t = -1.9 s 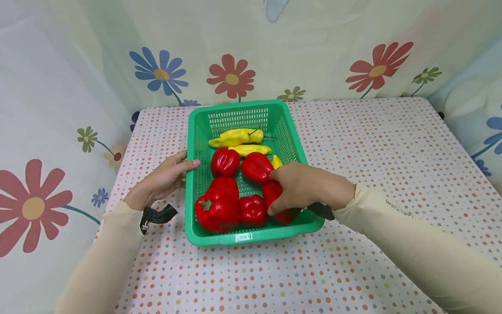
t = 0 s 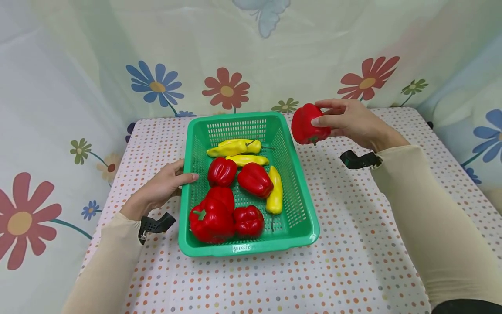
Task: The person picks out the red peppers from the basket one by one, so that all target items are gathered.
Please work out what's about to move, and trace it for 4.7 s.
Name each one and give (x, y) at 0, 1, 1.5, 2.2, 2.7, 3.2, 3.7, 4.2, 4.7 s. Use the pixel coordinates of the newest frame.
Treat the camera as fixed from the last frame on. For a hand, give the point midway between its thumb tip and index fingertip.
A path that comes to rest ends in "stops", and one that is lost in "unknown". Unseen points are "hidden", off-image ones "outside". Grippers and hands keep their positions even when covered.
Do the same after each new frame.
red bell pepper: (309, 124) (313, 130) (312, 135) (311, 136) (308, 137) (305, 138) stops
right hand: (324, 111) (328, 121) (326, 125) (326, 126) (322, 127) (317, 129) stops

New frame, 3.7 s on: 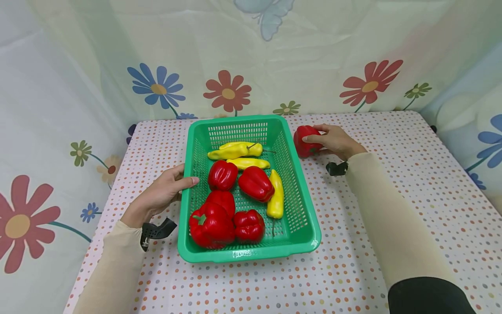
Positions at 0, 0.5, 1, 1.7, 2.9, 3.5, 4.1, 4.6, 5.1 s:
right hand: (320, 133) (319, 134) (317, 135) (322, 124) (314, 107) (270, 138) (258, 168) (259, 177) (256, 182)

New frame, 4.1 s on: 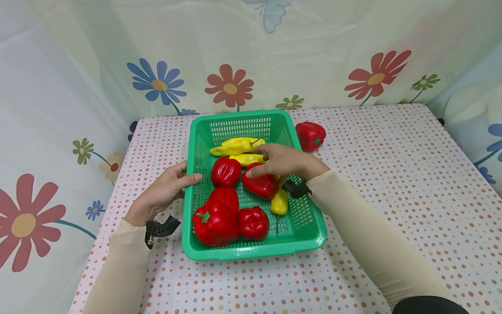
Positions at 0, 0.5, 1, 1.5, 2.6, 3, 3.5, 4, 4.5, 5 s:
red bell pepper: (260, 181) (257, 182) (254, 186) (252, 185) (251, 174) (255, 164) (272, 145) (291, 127) (309, 115) (325, 111)
right hand: (262, 164) (262, 174) (260, 179) (259, 178) (258, 164) (264, 156) (281, 135) (302, 116) (321, 104) (339, 98)

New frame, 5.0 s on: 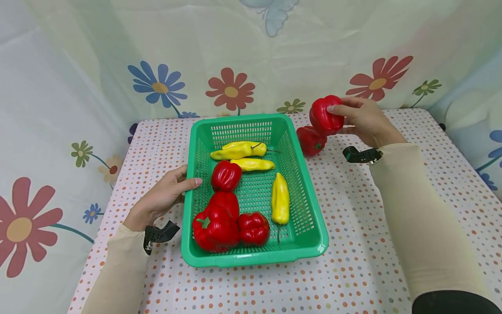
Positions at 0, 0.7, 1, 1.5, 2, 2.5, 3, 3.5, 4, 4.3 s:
red bell pepper: (326, 115) (340, 121) (340, 124) (337, 131) (336, 133) stops
right hand: (340, 103) (356, 108) (356, 112) (354, 119) (352, 122) stops

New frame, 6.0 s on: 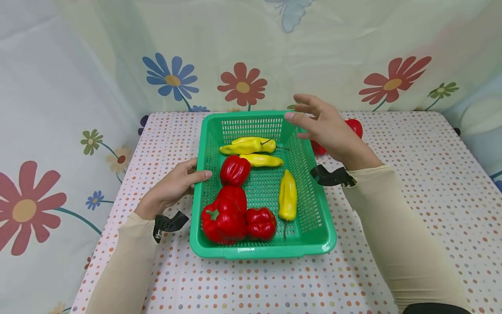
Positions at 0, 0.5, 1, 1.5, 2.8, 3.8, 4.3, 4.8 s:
red bell pepper: (235, 171) (235, 171) (235, 171) (230, 170) (227, 170) (232, 166) (240, 163) (259, 158)
right hand: (301, 106) (260, 149) (257, 168) (244, 171) (237, 167) (243, 160) (254, 155) (272, 150)

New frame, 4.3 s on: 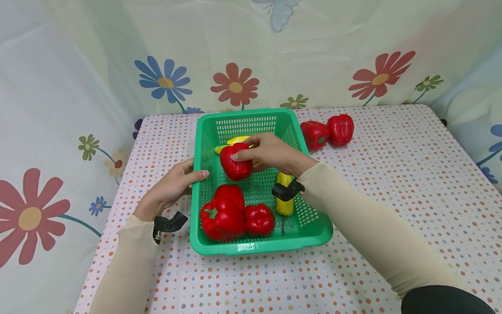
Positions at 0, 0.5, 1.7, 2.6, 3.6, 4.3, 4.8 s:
red bell pepper: (236, 161) (254, 156) (290, 144) (320, 138) (324, 155) (324, 159) (324, 159)
right hand: (249, 153) (267, 147) (303, 133) (334, 126) (338, 146) stops

